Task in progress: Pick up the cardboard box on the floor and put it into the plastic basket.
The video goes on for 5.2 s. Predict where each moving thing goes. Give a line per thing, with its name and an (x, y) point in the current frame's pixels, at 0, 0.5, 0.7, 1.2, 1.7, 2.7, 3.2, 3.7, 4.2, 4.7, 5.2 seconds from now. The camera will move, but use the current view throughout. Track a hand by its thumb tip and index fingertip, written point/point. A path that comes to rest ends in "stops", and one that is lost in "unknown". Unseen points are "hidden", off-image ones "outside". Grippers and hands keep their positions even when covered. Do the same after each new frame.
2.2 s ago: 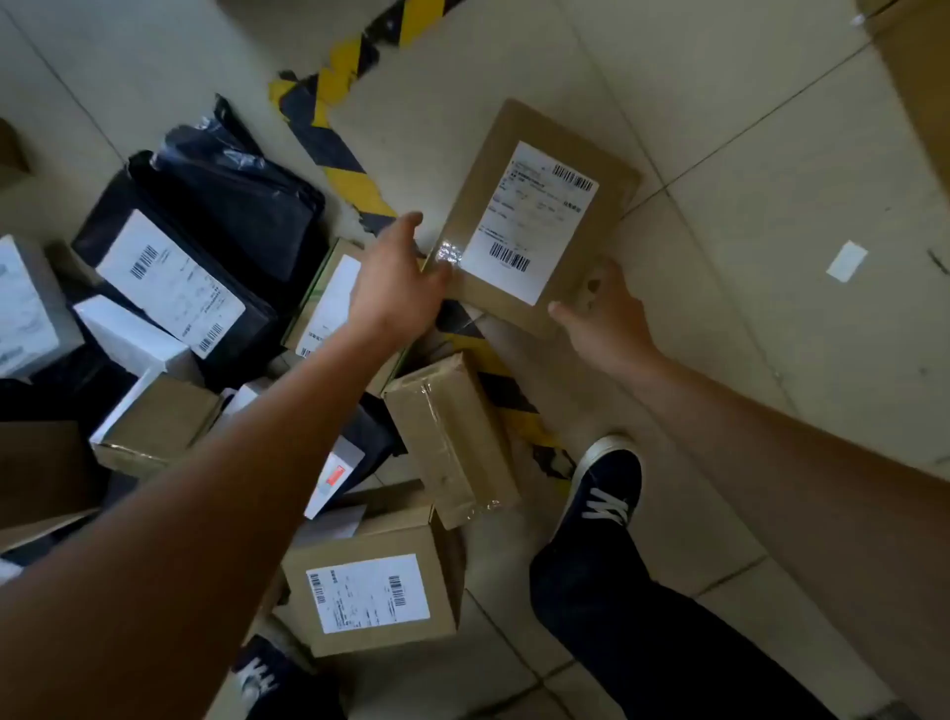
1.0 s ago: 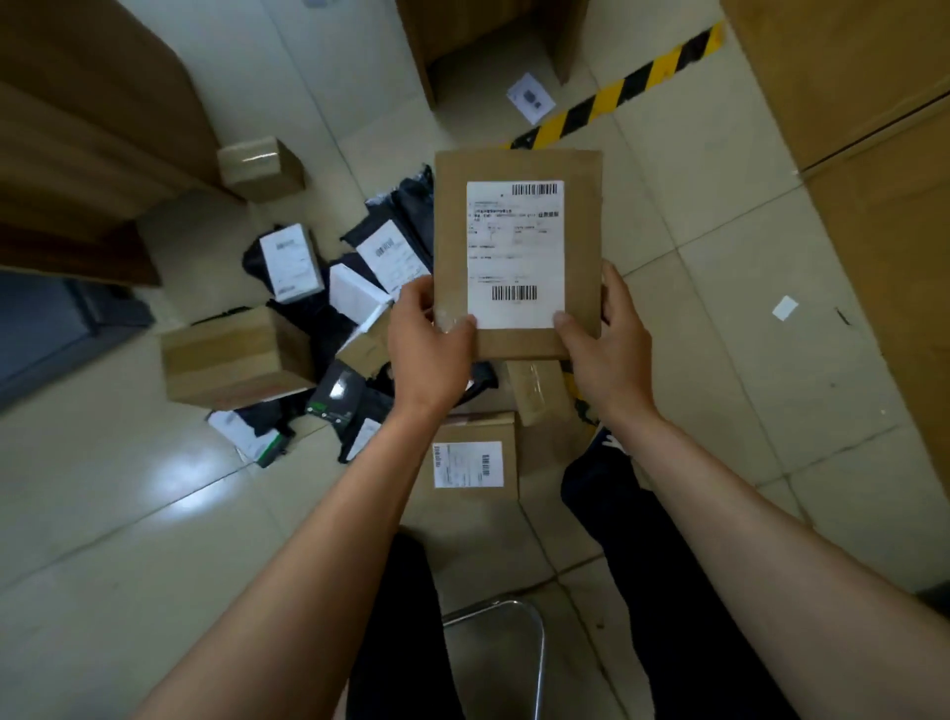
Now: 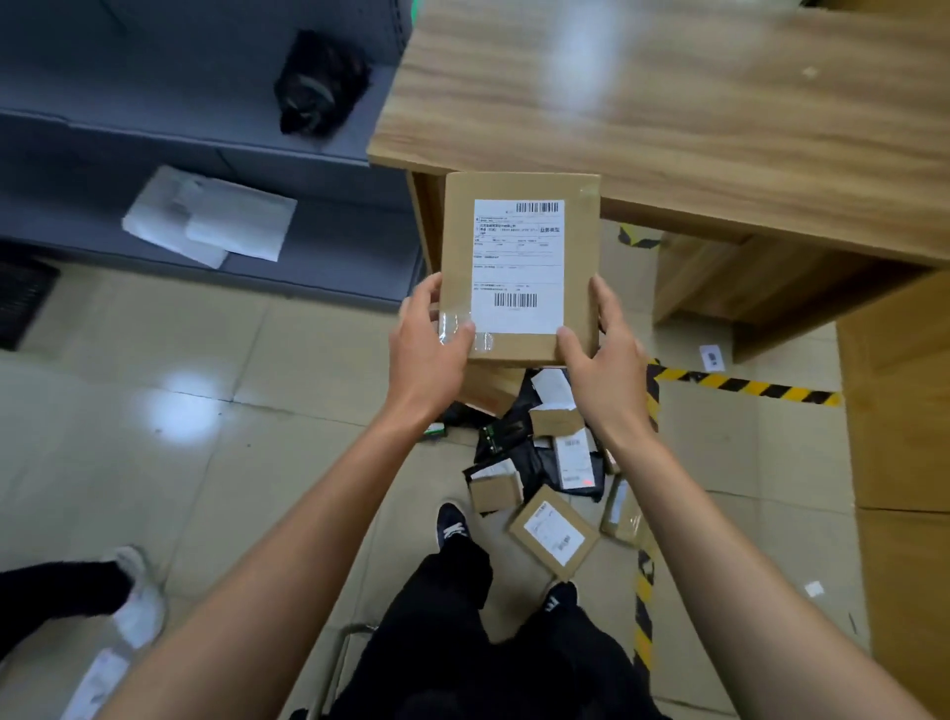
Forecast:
cardboard box with white shipping label and clear tape: (520, 267) (438, 316) (330, 323) outside outside outside outside outside outside outside outside
left hand: (468, 320)/(442, 274) (402, 394)/(369, 346) (299, 398)/(264, 356) outside outside outside outside outside outside outside outside
right hand: (563, 327)/(600, 275) (496, 373)/(519, 307) (391, 372)/(407, 307) outside outside outside outside outside outside outside outside

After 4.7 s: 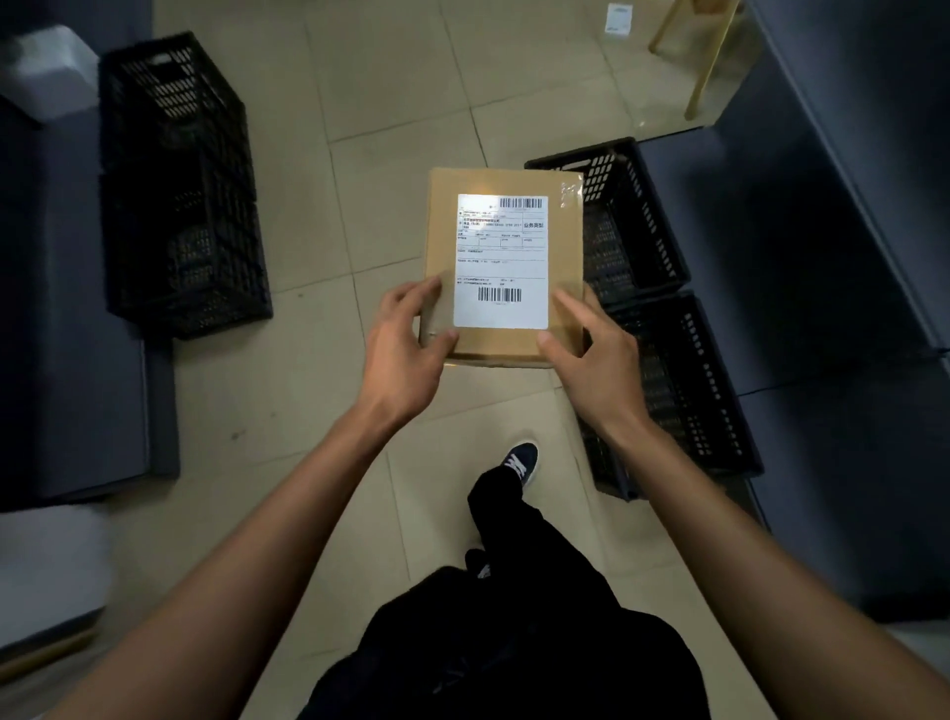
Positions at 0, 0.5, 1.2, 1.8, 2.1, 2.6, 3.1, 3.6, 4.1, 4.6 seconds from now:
cardboard box with white shipping label and clear tape: (503, 264) (515, 123) outside (624, 4) (636, 52) (617, 143) (597, 194) (592, 203) stops
left hand: (453, 330)/(435, 280) (457, 176)/(449, 130) (472, 17)/outside (561, 9)/outside (585, 50)/(610, 29) (581, 134)/(601, 135) (569, 184)/(586, 187) (570, 202)/(580, 201) (564, 208)/(575, 200) (550, 212)/(562, 209)
right hand: (542, 335)/(557, 283) (537, 190)/(559, 151) (529, 51)/(562, 20) (595, 53)/(631, 38) (603, 92)/(639, 79) (587, 171)/(612, 161) (574, 214)/(599, 216) (574, 222)/(596, 221) (567, 231)/(590, 225) (562, 234)/(590, 227)

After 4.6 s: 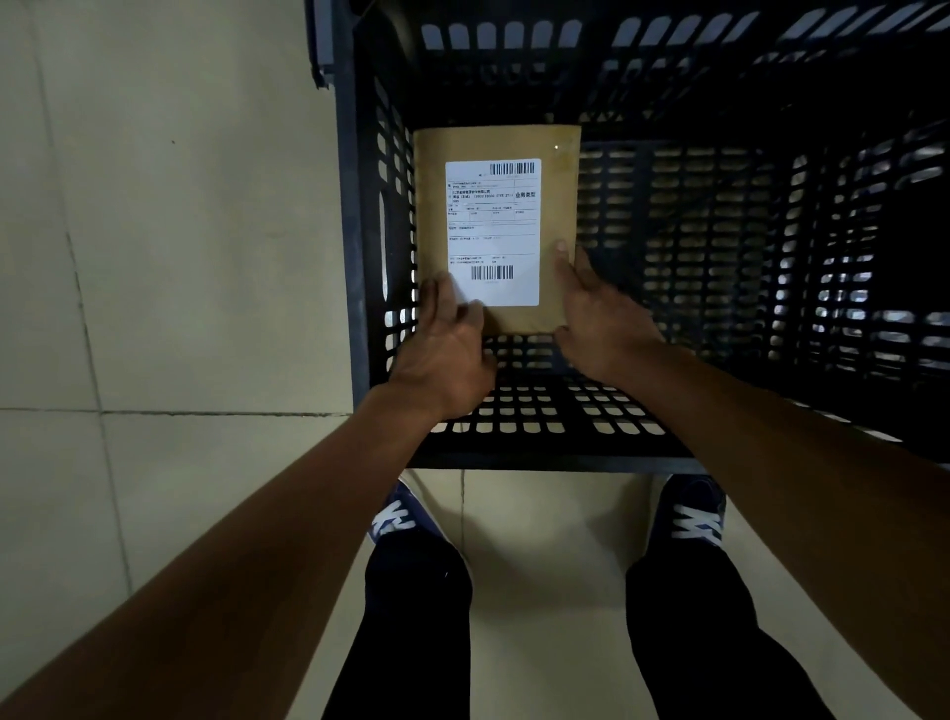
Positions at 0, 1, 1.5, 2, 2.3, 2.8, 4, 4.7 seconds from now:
cardboard box with white shipping label and clear tape: (496, 230) (512, 273) (512, 273) (512, 273) (512, 273) hidden hidden hidden

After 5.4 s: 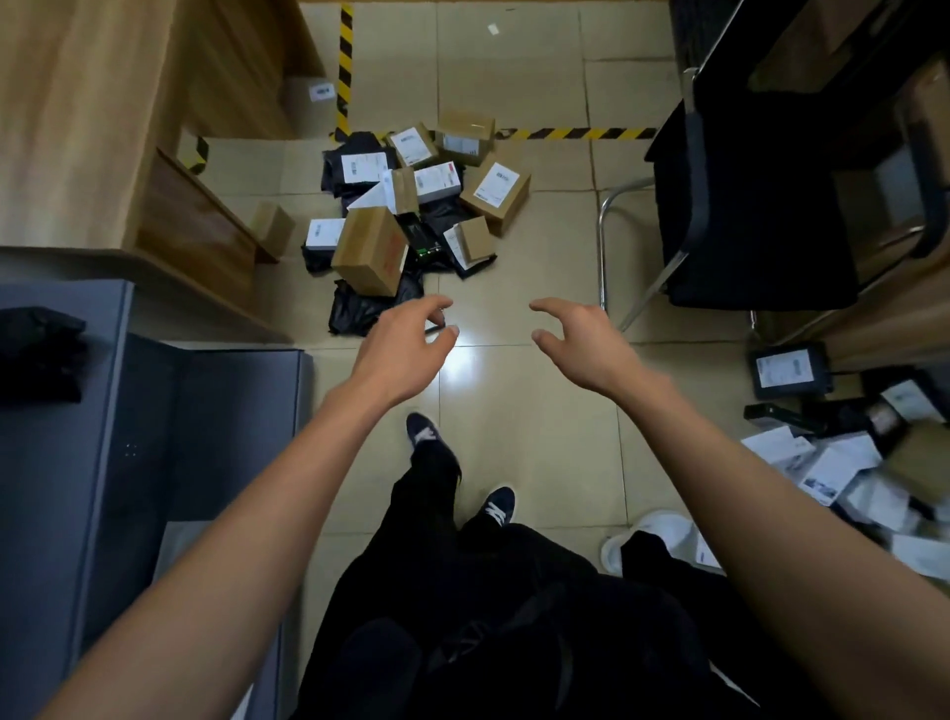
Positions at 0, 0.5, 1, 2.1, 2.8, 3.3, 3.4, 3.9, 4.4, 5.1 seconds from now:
cardboard box with white shipping label: (496, 187) (496, 187) (496, 187) (496, 187) (499, 181) (511, 148) (511, 135) (495, 43) outside (217, 203)
left hand: (453, 326)/(450, 299) (447, 100)/(446, 94) (504, 28)/(499, 27) (486, 174)/(487, 167) (478, 185)/(476, 178) (491, 147)/(488, 144) (488, 138)/(485, 128) (484, 63)/(466, 40) (428, 18)/outside (315, 258)/(235, 253)
right hand: (538, 332)/(534, 305) (517, 151)/(517, 137) (551, 75)/(545, 73) (514, 183)/(511, 178) (507, 194)/(518, 187) (522, 163)/(531, 149) (525, 145)/(530, 131) (521, 49)/(524, 28) outside (325, 174)/(259, 154)

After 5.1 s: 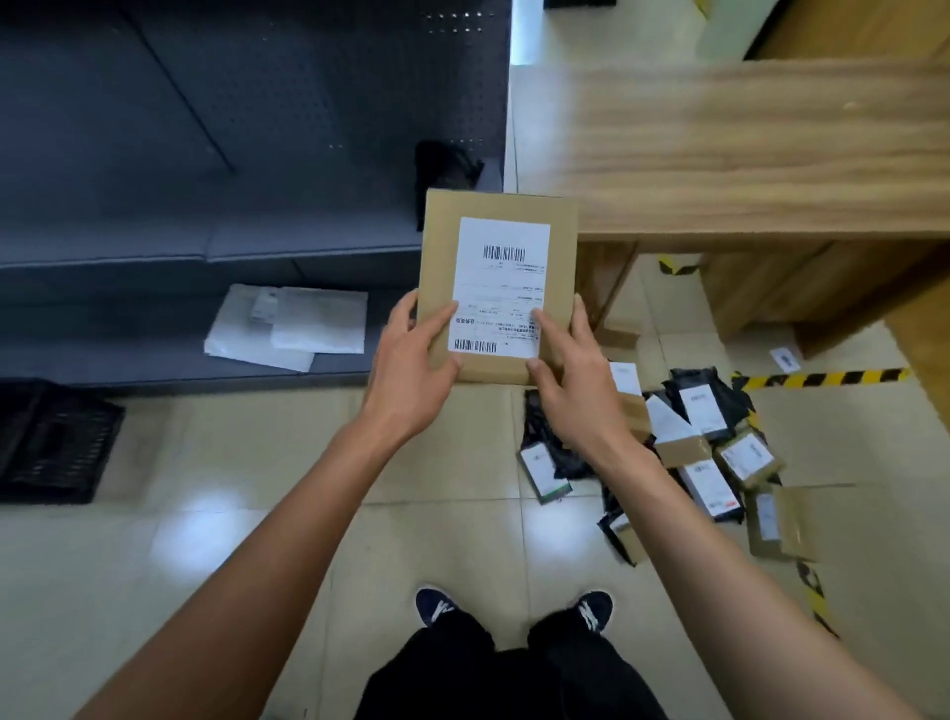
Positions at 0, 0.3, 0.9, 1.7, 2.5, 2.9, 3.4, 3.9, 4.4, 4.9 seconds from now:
cardboard box with white shipping label: (497, 286) (345, 276) (145, 286) outside outside outside outside outside outside outside
left hand: (458, 360)/(451, 303) (322, 357)/(301, 300) (160, 368)/(119, 327) outside outside outside outside outside outside outside
right hand: (534, 361)/(535, 309) (392, 341)/(386, 287) (214, 325)/(186, 273) outside outside outside outside outside outside outside

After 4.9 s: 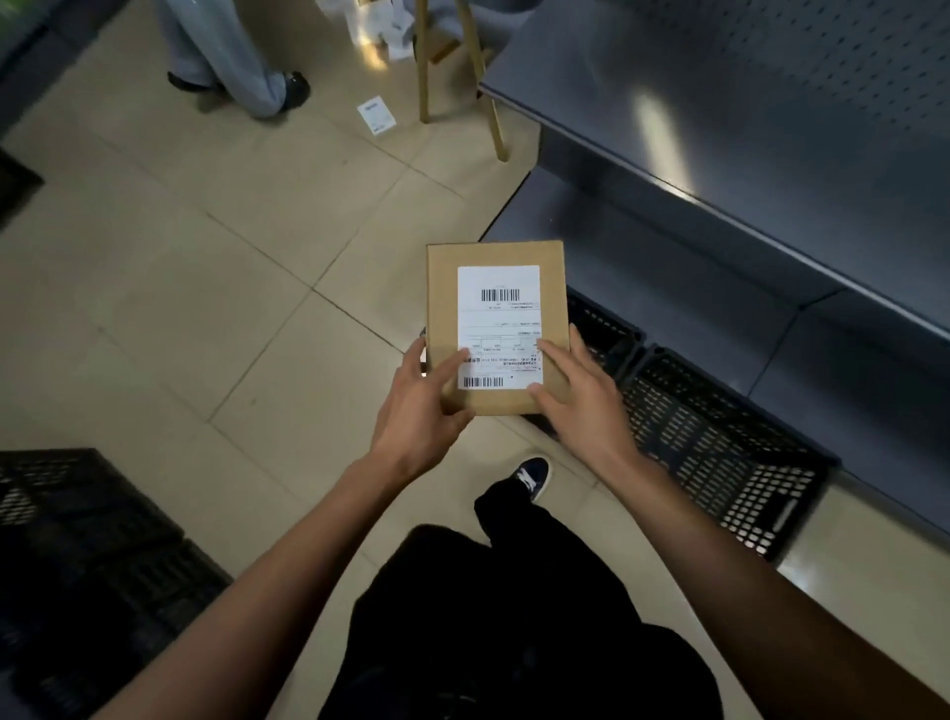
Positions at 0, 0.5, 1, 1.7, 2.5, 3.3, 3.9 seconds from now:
cardboard box with white shipping label: (497, 327) (528, 283) (513, 293) (498, 312) (493, 302) (500, 294) (500, 294)
left hand: (467, 413)/(464, 348) (478, 333)/(494, 282) (472, 315)/(487, 291) (472, 328)/(480, 311) (464, 333)/(473, 315) (489, 325)/(500, 319) (644, 423)/(674, 413)
right hand: (534, 391)/(539, 341) (546, 337)/(559, 300) (514, 329)/(522, 309) (499, 347)/(513, 326) (509, 328)/(516, 305) (508, 346)/(518, 340) (641, 461)/(659, 459)

